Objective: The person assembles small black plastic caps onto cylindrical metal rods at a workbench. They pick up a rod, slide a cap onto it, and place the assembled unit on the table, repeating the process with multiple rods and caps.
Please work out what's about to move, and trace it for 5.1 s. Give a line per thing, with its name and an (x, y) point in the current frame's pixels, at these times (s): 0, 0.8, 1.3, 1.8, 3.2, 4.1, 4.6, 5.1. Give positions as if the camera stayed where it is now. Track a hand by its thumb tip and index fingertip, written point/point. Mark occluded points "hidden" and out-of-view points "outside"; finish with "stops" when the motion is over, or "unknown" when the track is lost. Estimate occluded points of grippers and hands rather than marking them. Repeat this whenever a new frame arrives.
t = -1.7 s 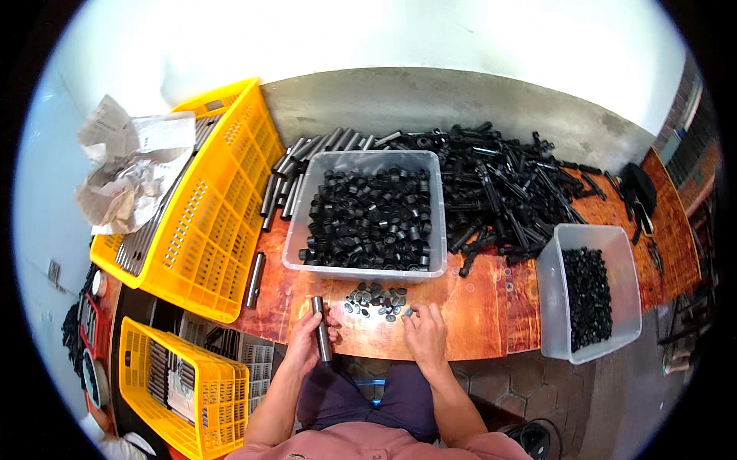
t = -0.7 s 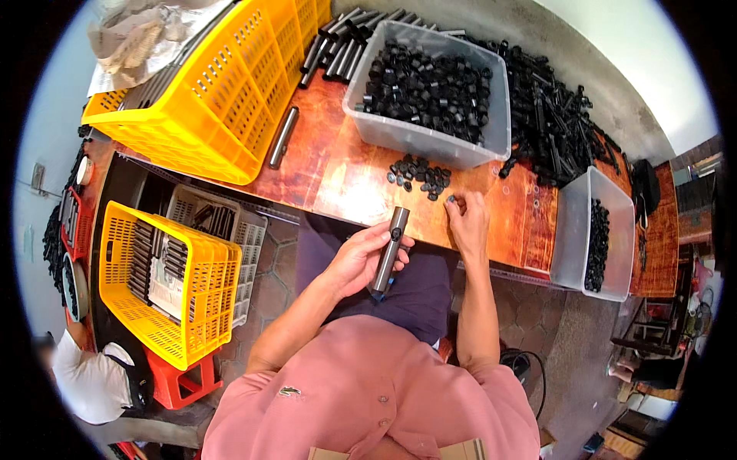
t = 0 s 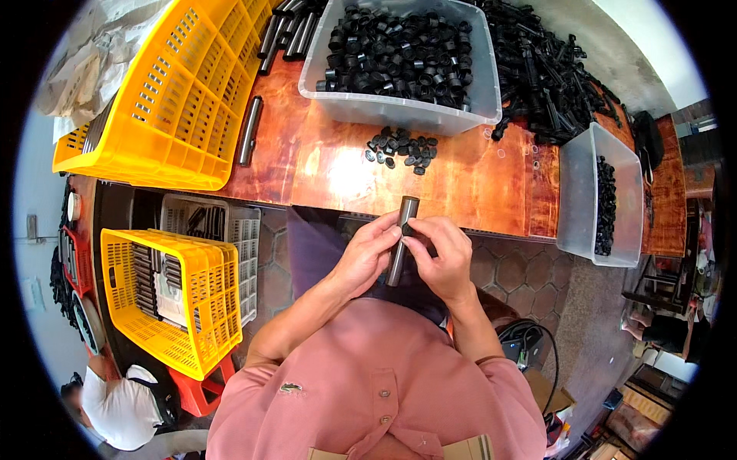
dark gray metal tube: (401, 242) (398, 237) (396, 245) (395, 249) (395, 252) (388, 257) (387, 269) (373, 294)
small black oval plastic cap: (408, 229) (394, 244) (389, 251) (390, 256) (390, 259) (385, 264) hidden hidden
left hand: (397, 225)/(410, 211) (399, 245)/(406, 216) (391, 252)/(387, 216) (389, 259)/(386, 223) (393, 265)/(382, 224) (377, 270)/(374, 243) (383, 281)/(377, 262) (371, 300)/(370, 291)
right hand: (411, 236)/(415, 222) (398, 253)/(402, 237) (396, 259)/(403, 234) (395, 265)/(403, 238) (398, 265)/(403, 242) (398, 272)/(399, 251) (399, 281)/(400, 265) (383, 299)/(384, 295)

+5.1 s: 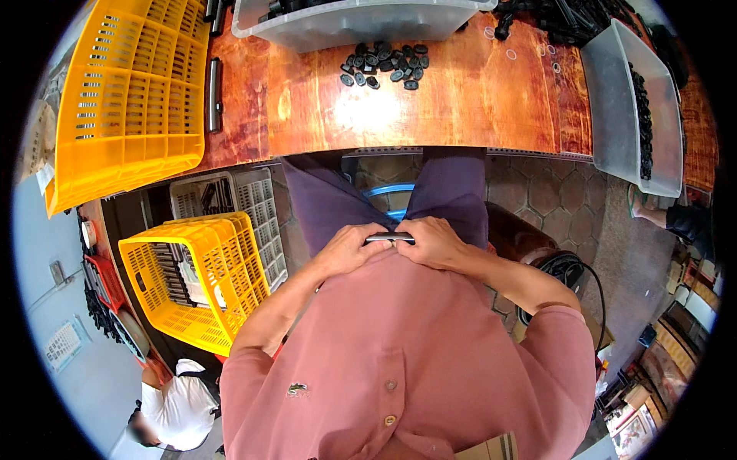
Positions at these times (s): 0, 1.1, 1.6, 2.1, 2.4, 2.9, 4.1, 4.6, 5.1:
dark gray metal tube: (390, 237) (392, 221) (379, 210) (377, 212) (374, 205) (381, 192) (390, 195) (378, 196) (378, 196)
left hand: (388, 244)/(387, 234) (391, 224)/(383, 206) (387, 213)/(377, 186) (387, 214)/(377, 192) (386, 202)/(378, 185) (378, 183)/(385, 160) (399, 202)/(399, 167) (381, 194)/(380, 168) (381, 193)/(381, 169)
right hand: (401, 242)/(403, 235) (400, 227)/(400, 218) (390, 226)/(386, 203) (384, 233)/(382, 203) (379, 227)/(388, 197) (380, 217)/(391, 191) (388, 219)/(388, 194) (375, 219)/(378, 192) (374, 220)/(377, 185)

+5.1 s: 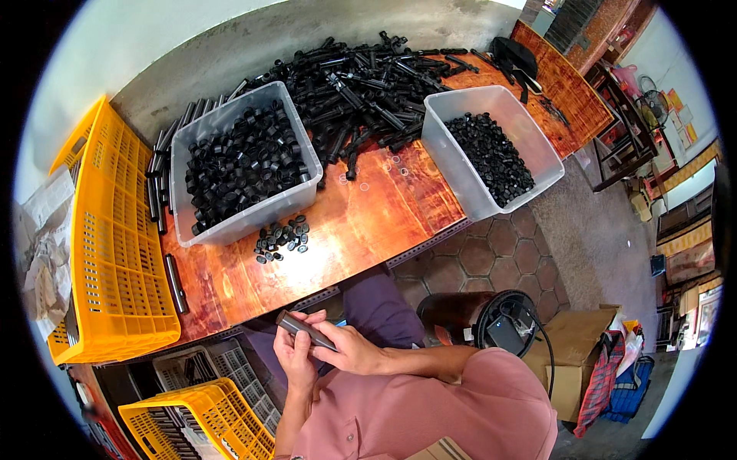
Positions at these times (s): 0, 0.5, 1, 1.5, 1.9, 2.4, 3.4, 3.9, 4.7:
dark gray metal tube: (307, 332) (310, 329) (324, 326) (330, 320) (327, 322) (316, 324) (319, 340) stops
left hand: (305, 329)/(302, 314) (304, 330)/(307, 310) (316, 322)/(320, 303) (327, 312)/(324, 302) (326, 315)/(324, 308) (314, 324)/(312, 308) (321, 350)/(309, 324) (325, 352)/(305, 325) (327, 359)/(306, 329)
right hand: (313, 349)/(306, 326) (317, 348)/(311, 327) (326, 341)/(324, 323) (338, 335)/(329, 313) (333, 338)/(333, 320) (325, 333)/(320, 318) (329, 353)/(324, 331) stops

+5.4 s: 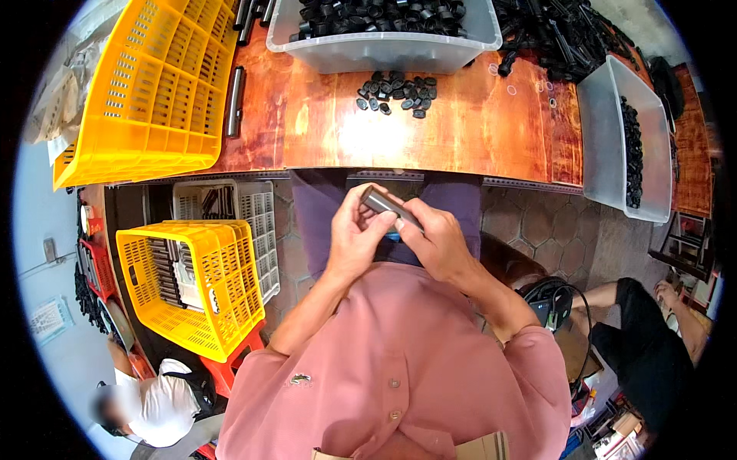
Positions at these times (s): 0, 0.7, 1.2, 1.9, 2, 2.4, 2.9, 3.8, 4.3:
dark gray metal tube: (393, 210) (394, 236) (393, 254) (394, 247) (406, 235) (417, 202) (404, 177) (404, 182) (405, 188)
small black oval plastic cap: hidden hidden hidden hidden (393, 247) (419, 235) (415, 202) (412, 203) hidden
left hand: (393, 210)/(383, 188) (387, 250)/(384, 232) (390, 260)/(385, 247) (386, 255)/(384, 242) (389, 252)/(388, 238) (411, 243)/(416, 220) (410, 222)/(407, 188) (411, 226)/(417, 188) (400, 222)/(408, 196)
right hand: (402, 220)/(408, 215) (408, 248)/(413, 234) (404, 259)/(411, 254) (412, 245)/(407, 232) (423, 229)/(417, 212) (431, 204)/(438, 178) (416, 209)/(424, 193) (424, 218)/(421, 205) (415, 237)/(410, 215)

